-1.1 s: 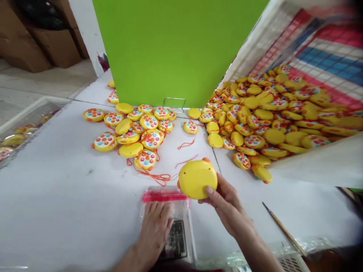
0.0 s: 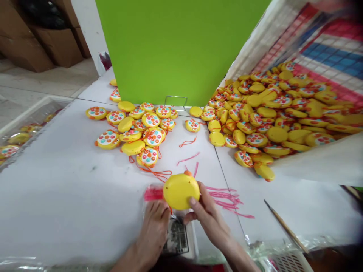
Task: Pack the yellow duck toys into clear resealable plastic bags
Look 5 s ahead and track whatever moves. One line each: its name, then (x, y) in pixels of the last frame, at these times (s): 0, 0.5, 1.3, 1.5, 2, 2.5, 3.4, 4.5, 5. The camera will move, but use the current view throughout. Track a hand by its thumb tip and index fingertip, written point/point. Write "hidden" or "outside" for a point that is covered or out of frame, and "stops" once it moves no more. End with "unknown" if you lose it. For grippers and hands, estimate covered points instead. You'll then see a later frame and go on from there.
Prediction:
yellow duck toy with orange cord: (181, 191) (177, 206) (171, 237) (172, 237) (173, 235) (173, 234) (175, 235) (176, 228) (170, 232)
thin pink backing strip: hidden hidden hidden hidden hidden (197, 191) hidden (209, 176) (209, 176)
left hand: (167, 214)/(173, 215) (143, 205)/(144, 208) (162, 201)/(165, 208) (162, 203)/(167, 210) (163, 202)/(168, 203) (160, 203)/(163, 208) (160, 204)/(161, 210) (156, 205)/(156, 206) (148, 212)/(137, 221)
right hand: (190, 197)/(186, 182) (187, 207)/(181, 191) (167, 203)/(164, 205) (165, 202)/(162, 205) (174, 197)/(170, 200) (209, 188)/(204, 190) (201, 192)/(194, 198) (189, 201)/(190, 203) (195, 200)/(187, 206)

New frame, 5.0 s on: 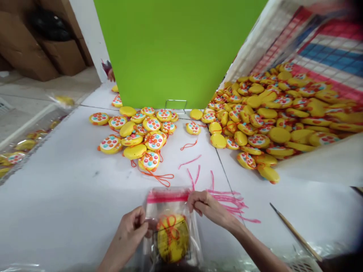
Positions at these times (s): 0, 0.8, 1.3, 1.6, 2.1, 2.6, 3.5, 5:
yellow duck toy with orange cord: (135, 151) (129, 151) (137, 183) (153, 195) (174, 194) (193, 192) (176, 201) (175, 247)
clear plastic bag: hidden (168, 225) (168, 225) (168, 225) (168, 225) (168, 225) (168, 225) (172, 239)
left hand: (150, 217)/(139, 226) (131, 186)/(134, 182) (140, 188)/(140, 174) (153, 202)/(156, 184) (165, 202)/(163, 188) (175, 214)/(178, 215) (174, 222)/(178, 223) (165, 205)/(164, 214)
right hand: (197, 204)/(190, 210) (135, 156)/(129, 150) (149, 187)/(145, 166) (154, 202)/(150, 189) (181, 193)/(179, 186) (200, 191)/(196, 182) (187, 208)/(182, 193) (169, 224)/(169, 217)

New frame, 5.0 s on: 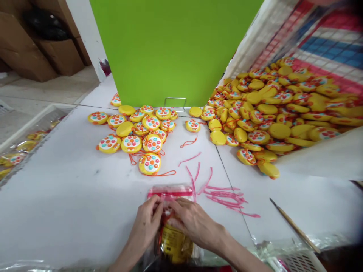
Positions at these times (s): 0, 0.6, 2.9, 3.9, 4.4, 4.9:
yellow duck toy with orange cord: (150, 164) (150, 164) (149, 165) (186, 195) (191, 218) (176, 198)
right hand: (170, 220)/(170, 214) (169, 203)/(166, 208) (161, 170)/(143, 161) (191, 202)/(185, 188) (197, 216)/(190, 200) (183, 202)/(181, 186)

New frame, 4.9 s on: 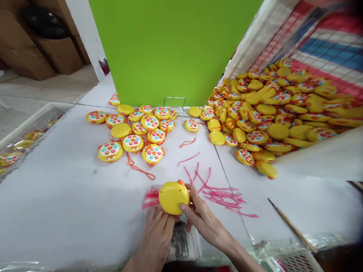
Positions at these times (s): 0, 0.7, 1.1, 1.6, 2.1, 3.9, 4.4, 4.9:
yellow duck toy with orange cord: (174, 198) (179, 215) (183, 247) (182, 243) (182, 242) hidden hidden hidden
yellow duck toy with orange cord: (153, 154) (153, 154) (153, 154) (153, 154) (153, 154) (153, 154) (157, 161) (184, 192)
clear plastic bag: (175, 230) (174, 236) (173, 235) (178, 237) (179, 236) hidden hidden hidden
thin pink backing strip: hidden hidden hidden hidden (175, 202) (221, 175) stops
left hand: (172, 221)/(179, 217) (160, 206)/(161, 214) (154, 201)/(155, 199) (168, 206)/(172, 212) (167, 209)/(172, 212) unknown
right hand: (182, 202)/(179, 186) (187, 209)/(177, 198) (175, 228)/(184, 234) (169, 204)/(168, 207) (185, 194)/(182, 197) (174, 168)/(165, 159) (162, 168)/(156, 156) (188, 198)/(185, 186)

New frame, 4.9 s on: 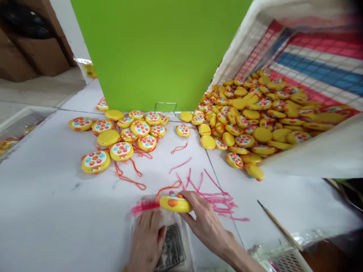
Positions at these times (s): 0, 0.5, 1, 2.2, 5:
yellow duck toy with orange cord: (175, 203) (180, 213) (170, 220) (166, 260) hidden
clear plastic bag: (163, 238) (163, 238) (163, 238) (165, 250) hidden
left hand: (159, 223)/(162, 215) (163, 229)/(170, 225) (136, 232)/(138, 226) (154, 219)/(160, 220) unknown
right hand: (180, 209)/(176, 196) (189, 219)/(178, 204) (179, 228)/(172, 209) (154, 218)/(150, 220) unknown

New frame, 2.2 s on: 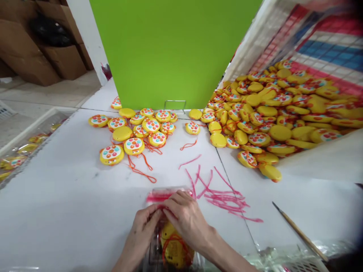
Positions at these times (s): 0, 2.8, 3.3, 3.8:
yellow duck toy with orange cord: (177, 246) hidden hidden (179, 234)

